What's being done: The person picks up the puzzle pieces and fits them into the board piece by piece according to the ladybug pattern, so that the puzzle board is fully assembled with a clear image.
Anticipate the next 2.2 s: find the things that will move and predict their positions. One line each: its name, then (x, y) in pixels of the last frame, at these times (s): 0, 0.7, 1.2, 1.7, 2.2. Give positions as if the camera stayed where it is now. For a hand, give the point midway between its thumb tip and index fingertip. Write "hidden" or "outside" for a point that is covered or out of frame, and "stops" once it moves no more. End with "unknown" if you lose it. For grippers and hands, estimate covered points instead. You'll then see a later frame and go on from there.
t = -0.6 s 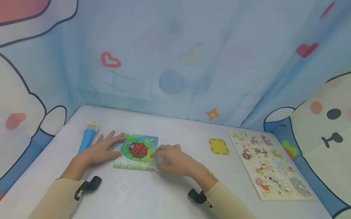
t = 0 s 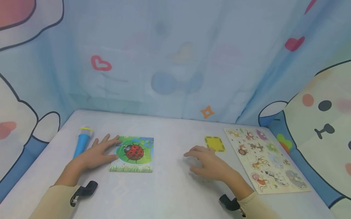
green and white puzzle piece: hidden (206, 176) (189, 170) (163, 165) (148, 162)
right hand: (195, 161) (213, 175) (198, 168) (174, 163) (157, 163)

